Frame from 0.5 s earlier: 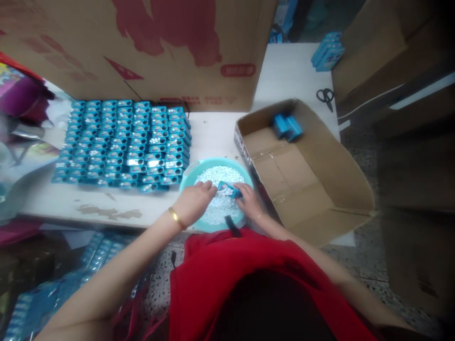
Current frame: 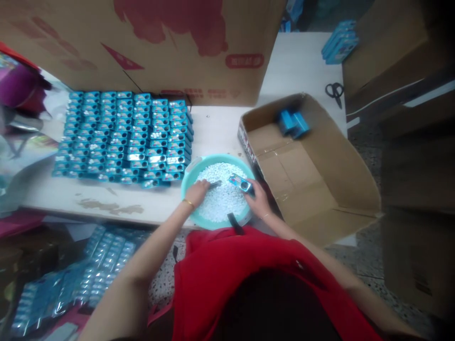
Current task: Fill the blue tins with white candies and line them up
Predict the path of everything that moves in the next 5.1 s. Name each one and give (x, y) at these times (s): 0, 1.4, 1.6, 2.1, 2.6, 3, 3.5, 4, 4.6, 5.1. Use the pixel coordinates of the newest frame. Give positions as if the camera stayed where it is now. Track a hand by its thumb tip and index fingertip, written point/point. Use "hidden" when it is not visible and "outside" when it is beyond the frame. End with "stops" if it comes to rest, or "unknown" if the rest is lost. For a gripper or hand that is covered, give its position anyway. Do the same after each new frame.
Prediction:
narrow metal scoop: (214, 185) (214, 195) (224, 199) (221, 191) (215, 181) (211, 181) (209, 173) (221, 189) (218, 190) (220, 185)
blue candy tin: (241, 184) (240, 183) (242, 181) (233, 185) (236, 185) (242, 180) (242, 181) (242, 179) (233, 184) (232, 188)
left hand: (207, 189)/(211, 189) (208, 198)/(212, 198) (225, 201)/(228, 197) (210, 197)/(215, 193) (202, 189)/(205, 189) (207, 189)/(208, 182) (208, 181)/(208, 177) (218, 193)/(222, 190) (210, 192)/(216, 190) (220, 194)/(215, 185)
right hand: (246, 193)/(245, 181) (247, 193)/(242, 180) (246, 189)/(245, 177) (243, 193)/(236, 181) (244, 194)/(238, 182) (245, 187)/(246, 176) (244, 187)/(246, 177) (244, 186)/(246, 175) (243, 192)/(237, 180) (234, 196)/(231, 186)

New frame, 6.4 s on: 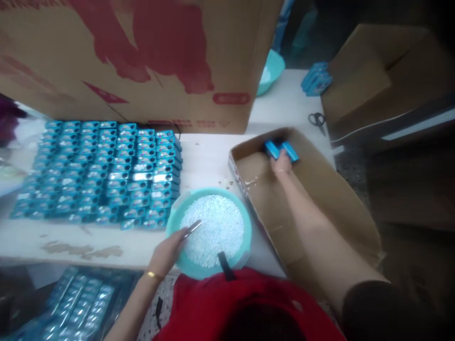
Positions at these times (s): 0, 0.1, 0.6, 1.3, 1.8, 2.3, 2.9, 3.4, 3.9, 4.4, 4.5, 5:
narrow metal scoop: (191, 228) (196, 225) (211, 234) (204, 245) (215, 245) (210, 230) (208, 247) (216, 239) (220, 245) (211, 245) (215, 245) (203, 225)
blue candy tin: (272, 151) (274, 155) (269, 305) (236, 233) (226, 234) (235, 223) (231, 225) (230, 229) (237, 219) (227, 224) (224, 227) (234, 220)
left hand: (181, 241)/(183, 229) (189, 234)/(190, 226) (208, 243)/(216, 237) (194, 256)/(199, 244) (202, 257)/(211, 248) (205, 238)/(211, 234) (198, 255)/(203, 247) (201, 249)/(207, 245) (219, 248)/(224, 242) (201, 255)/(207, 246) (202, 254)/(208, 248) (195, 234)/(202, 229)
right hand: (272, 159)/(279, 153) (274, 162)/(283, 153) (278, 285)/(268, 267) (240, 243)/(237, 230) (229, 244)/(220, 233) (236, 233)/(237, 219) (236, 237)/(231, 224) (236, 241)/(228, 229) (238, 233)/(239, 219) (235, 239)/(229, 228) (233, 241)/(225, 230) (237, 234)/(236, 222)

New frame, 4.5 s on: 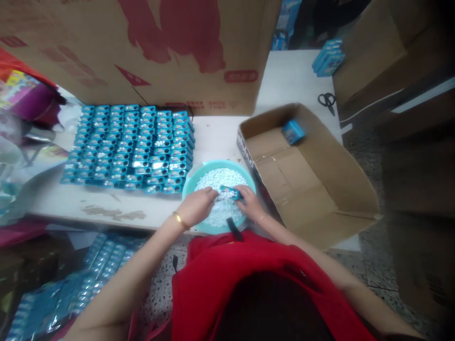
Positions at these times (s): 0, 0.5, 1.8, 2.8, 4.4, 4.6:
narrow metal scoop: (223, 196) (213, 189) (212, 184) (220, 194) hidden (203, 194)
blue candy tin: (231, 193) (241, 188) (237, 189) (229, 193) (138, 192) (138, 192)
blue candy tin: (293, 133) (293, 133) (293, 133) (293, 133) (286, 125) (282, 129)
left hand: (213, 201)/(218, 199) (207, 195)/(212, 192) (203, 193)/(208, 191) (212, 199)/(216, 195) unknown
right hand: (239, 199)/(232, 189) (242, 193)/(242, 183) (240, 194)/(239, 184) (237, 199)/(231, 188) (285, 133)/(291, 124) (282, 139)/(288, 132)

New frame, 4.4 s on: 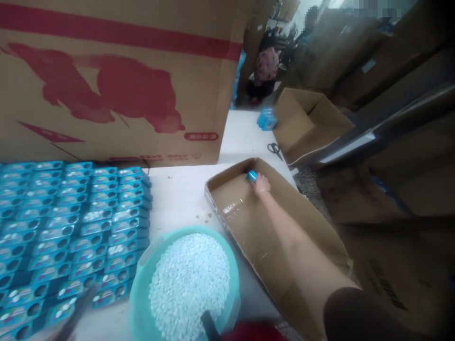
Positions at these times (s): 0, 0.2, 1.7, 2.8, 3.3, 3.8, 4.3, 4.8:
narrow metal scoop: hidden (169, 288) (192, 315) (195, 290) (196, 304) (180, 275) (191, 290) (197, 304)
blue candy tin: (253, 177) (252, 183) (231, 303) (240, 292) (228, 303) (231, 296) (232, 292) (218, 307)
right hand: (253, 182)/(257, 174) (253, 190)/(256, 183) (235, 278)/(232, 273) (246, 276)/(243, 271) (234, 280)/(231, 273) (237, 276)/(234, 271) (239, 275)/(236, 271) (223, 281)/(219, 278)

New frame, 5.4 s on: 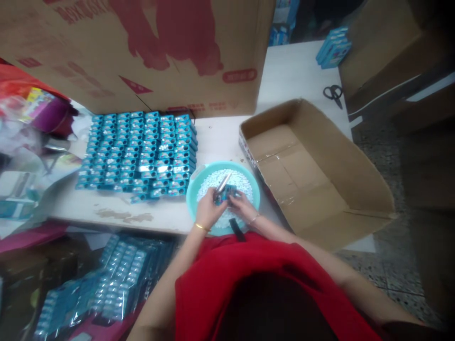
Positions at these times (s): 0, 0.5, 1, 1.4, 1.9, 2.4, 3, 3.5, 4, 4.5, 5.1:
narrow metal scoop: (223, 184) (212, 189) (230, 203) (220, 196) (212, 185) (231, 207) (223, 192) (211, 184) (211, 196) (229, 207) (225, 199)
blue candy tin: (227, 194) (229, 199) (243, 182) (234, 191) (239, 187) (242, 181) (231, 191) (233, 197) (234, 197) (241, 188) (230, 194)
left hand: (228, 200)/(221, 194) (210, 194)/(210, 192) (230, 206)/(232, 203) (213, 200)/(216, 198) (207, 192)/(209, 190) (230, 212)/(234, 207) (214, 198)/(218, 194) (207, 193)/(207, 188) (207, 204)/(207, 199) (226, 212)/(228, 210) (214, 206)/(218, 205)
right hand: (231, 198)/(235, 190) (240, 202)/(232, 193) (245, 191)/(246, 180) (241, 197)/(235, 188) (245, 194)/(241, 184) (243, 188)/(245, 178) (241, 197)/(234, 188) (238, 202)/(237, 192) (237, 204)/(238, 193) (243, 195)/(244, 185) (242, 200)/(234, 190)

